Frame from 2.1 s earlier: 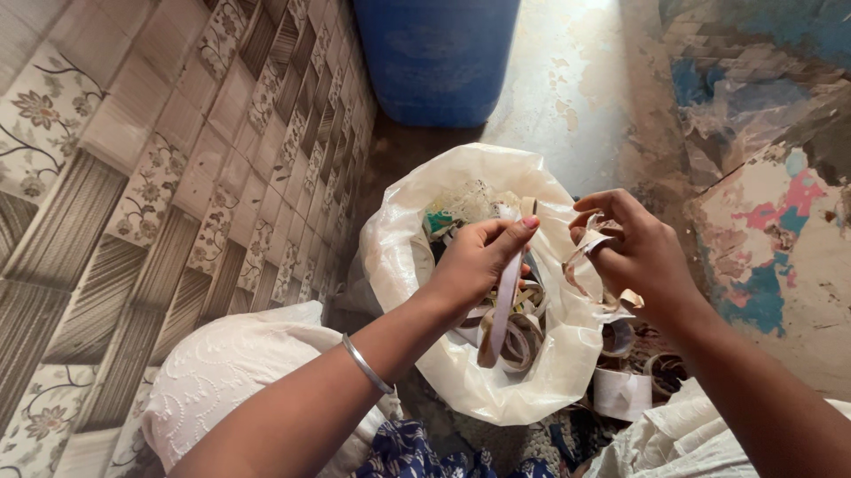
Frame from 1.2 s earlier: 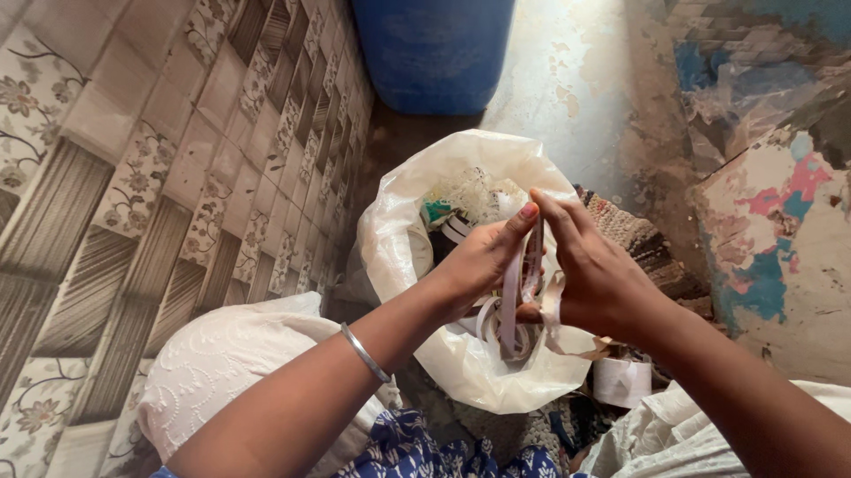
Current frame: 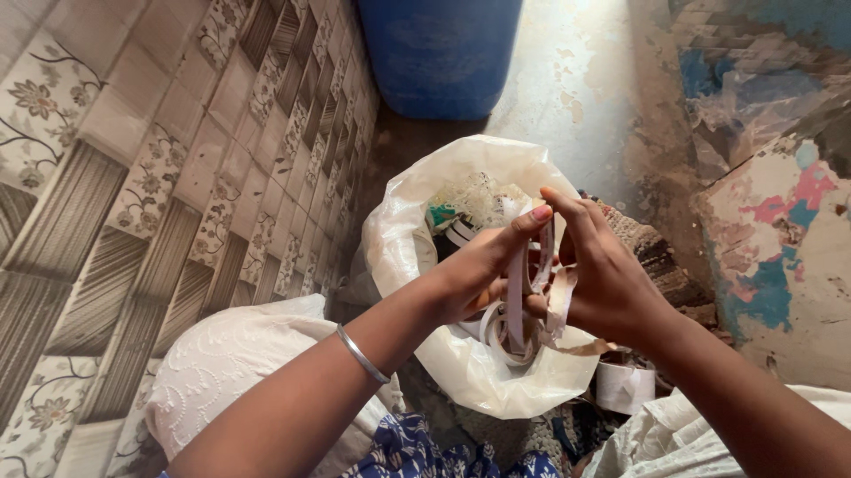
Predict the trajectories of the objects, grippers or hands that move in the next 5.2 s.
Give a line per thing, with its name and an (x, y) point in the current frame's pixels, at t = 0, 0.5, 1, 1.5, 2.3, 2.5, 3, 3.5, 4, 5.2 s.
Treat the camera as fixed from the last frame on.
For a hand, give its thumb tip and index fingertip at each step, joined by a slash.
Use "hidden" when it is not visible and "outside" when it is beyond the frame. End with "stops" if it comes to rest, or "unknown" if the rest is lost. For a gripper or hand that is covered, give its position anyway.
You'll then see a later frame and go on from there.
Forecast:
coil of white and brown paper strip: (532, 272) (529, 279) (530, 279) (536, 270) (560, 261) (549, 260) (523, 275) (524, 284) (528, 281) (550, 296)
left hand: (533, 215)/(553, 240) (554, 246)/(545, 262) (543, 223)/(547, 255) (553, 235)/(555, 241) (571, 276)/(557, 265) (555, 255)/(548, 260) (541, 234)/(536, 256) (543, 242)/(543, 260) (537, 233)/(542, 265) (572, 275)/(556, 303)
right hand: (532, 302)/(544, 187) (536, 295)/(548, 193) (532, 284)/(529, 228) (541, 285)/(535, 239) (606, 253)/(567, 218) (587, 253)/(572, 191) (520, 325)/(552, 181) (540, 317)/(541, 190) (530, 311)/(537, 239) (567, 292)/(546, 277)

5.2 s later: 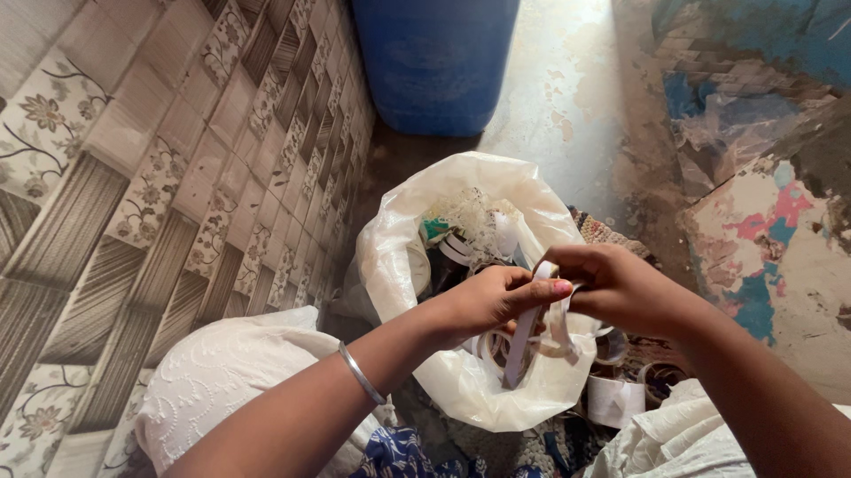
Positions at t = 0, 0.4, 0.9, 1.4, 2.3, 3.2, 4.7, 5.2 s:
coil of white and brown paper strip: (543, 305) (537, 282) (523, 296) (520, 291) (526, 279) (600, 292) (607, 276) (607, 276)
left hand: (564, 285)/(548, 313) (551, 258)/(538, 289) (540, 259)/(532, 283) (536, 257)/(529, 283) (527, 230)/(547, 260) (481, 392)/(477, 387) (478, 422)/(477, 407) (469, 416)/(478, 408)
right hand: (560, 303)/(539, 288) (557, 266)/(554, 223) (520, 341)/(529, 201) (519, 330)/(531, 201) (520, 313)/(523, 251) (610, 321)/(610, 307) (511, 334)/(497, 318) (492, 348)/(481, 325)

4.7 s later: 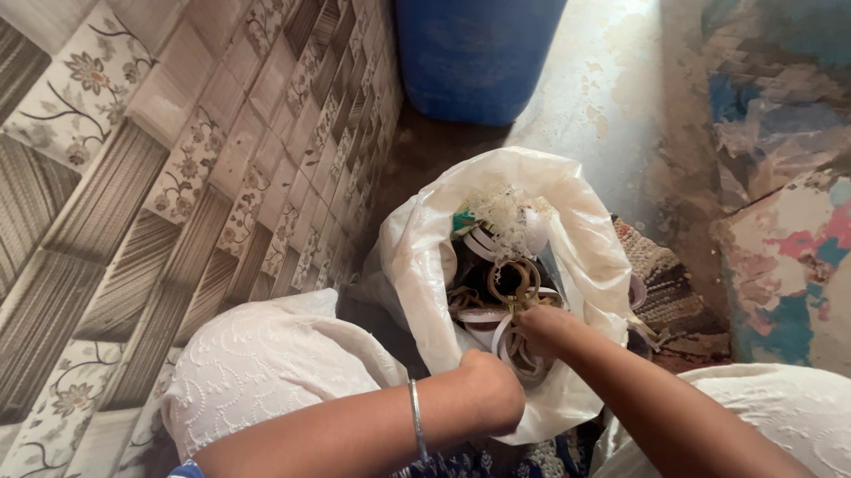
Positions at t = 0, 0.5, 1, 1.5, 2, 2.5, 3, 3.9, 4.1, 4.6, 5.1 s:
white plastic sack of scraps: (505, 292) (510, 290) (509, 288) (512, 283) (510, 271) (508, 276) (512, 277) (510, 282) (511, 280) (511, 271) (511, 272)
left hand: (502, 430)/(500, 414) (493, 424)/(500, 415) (492, 419)/(499, 409) (494, 402)/(506, 391) (505, 371)/(511, 360) (490, 424)/(500, 408) (485, 418)/(501, 406) (487, 434)/(496, 414) (494, 417)/(498, 412) (489, 409)/(495, 404) (487, 412)/(492, 405)
right hand: (534, 340)/(519, 322) (514, 353)/(502, 328) (544, 334)/(534, 315) (474, 313)/(468, 291) (483, 314)/(478, 300) (494, 294)/(497, 290) (486, 309)/(489, 303) (481, 299)/(476, 287) (463, 314)/(456, 306) (464, 324)/(448, 307) (456, 326)/(448, 309)

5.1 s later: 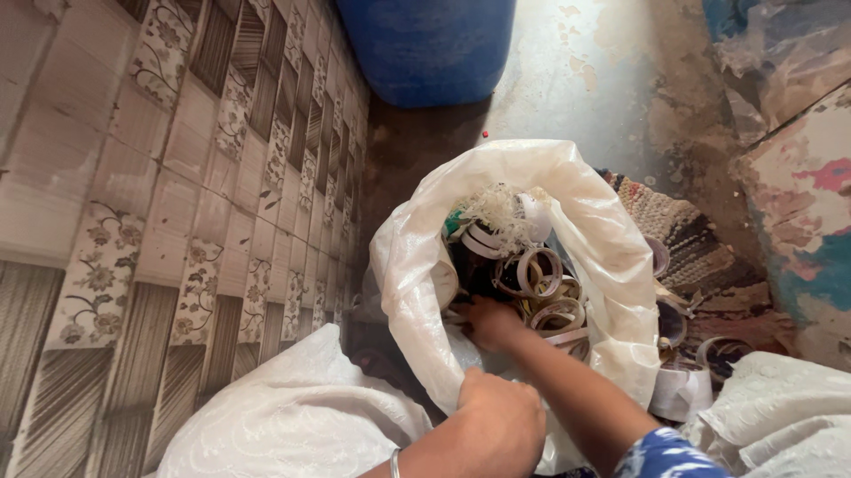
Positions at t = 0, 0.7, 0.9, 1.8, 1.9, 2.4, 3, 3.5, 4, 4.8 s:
bunch of tan paper strips: hidden (525, 265) (556, 261) (558, 276) (562, 283) (582, 266) (564, 250) (550, 215) (558, 221) (540, 225)
white plastic sack of scraps: (515, 285) (507, 302) (507, 302) (515, 318) stops
left hand: (514, 452)/(518, 437) outside/(504, 460) outside/(506, 454) (525, 365)/(510, 326) (532, 326)/(547, 258) (565, 297)/(544, 288) (571, 277)/(564, 277) (564, 231)/(544, 236) (580, 243)/(568, 255) (538, 236)/(527, 230)
right hand: (465, 331)/(453, 312) (536, 276)/(551, 288) (568, 288)/(588, 294) (596, 301)/(596, 293) (593, 305)/(588, 296) (616, 245)/(602, 238) (617, 276)/(622, 271) (564, 355)/(556, 346) (513, 372)/(477, 350) (576, 283)/(557, 270)

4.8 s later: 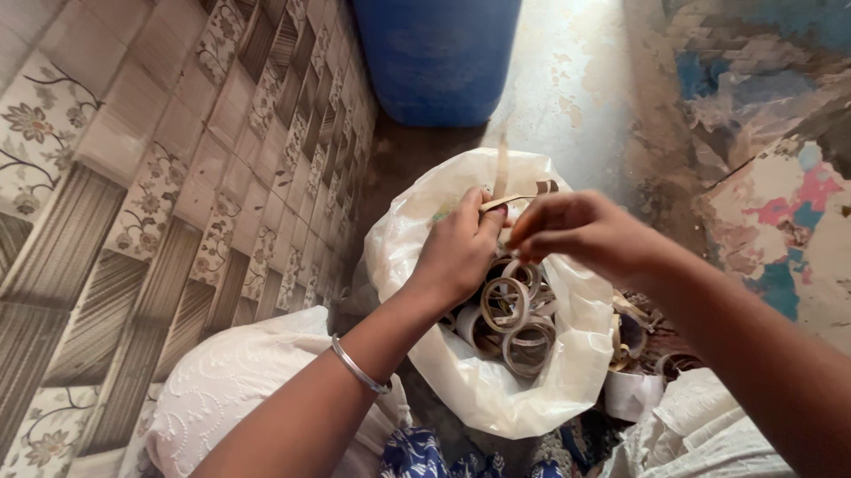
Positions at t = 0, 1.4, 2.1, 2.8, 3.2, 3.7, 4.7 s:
bunch of tan paper strips: (503, 200) (525, 201) (522, 196) (531, 218) (532, 228) (562, 256) (548, 321)
left hand: (500, 206)/(494, 206) (538, 222)/(536, 226) (538, 215)/(537, 215) (543, 242)/(537, 233) (540, 249)/(542, 243) (555, 268)/(558, 282) (548, 328)/(539, 342)
right hand: (527, 246)/(515, 239) (500, 364)/(475, 344) (490, 356)/(480, 351) (547, 318)/(530, 301) (592, 255)/(574, 242) (602, 222)/(598, 213) (547, 345)/(525, 293)

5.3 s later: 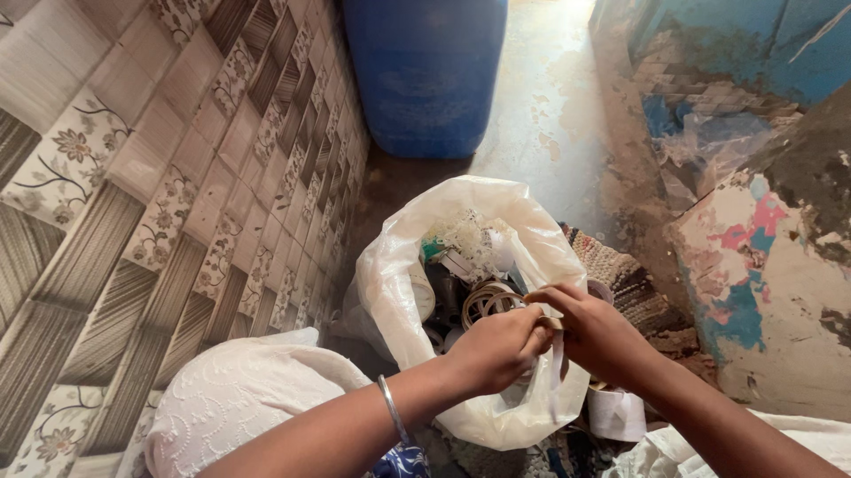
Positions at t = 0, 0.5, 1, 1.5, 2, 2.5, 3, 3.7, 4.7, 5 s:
bunch of tan paper strips: (552, 327) (550, 318) (549, 325) (552, 323) (545, 317) (541, 313) (544, 301) (540, 300) (503, 301) (503, 293)
left hand: (550, 329)/(539, 332) (560, 337)/(535, 310) (540, 344)/(538, 283) (574, 360)/(554, 287) (535, 328)/(539, 282) (553, 334)/(534, 281) (551, 318)/(531, 305) (554, 298)/(551, 311) (505, 257)/(511, 282) (530, 277)/(510, 290)
right hand: (547, 332)/(529, 298) (553, 333)/(550, 307) (557, 333)/(545, 299) (562, 331)/(555, 301) (541, 327)/(538, 302) (550, 320)/(536, 292) (561, 300)/(553, 283) (549, 307)/(549, 295) (518, 351)/(519, 328) (510, 358)/(509, 335)

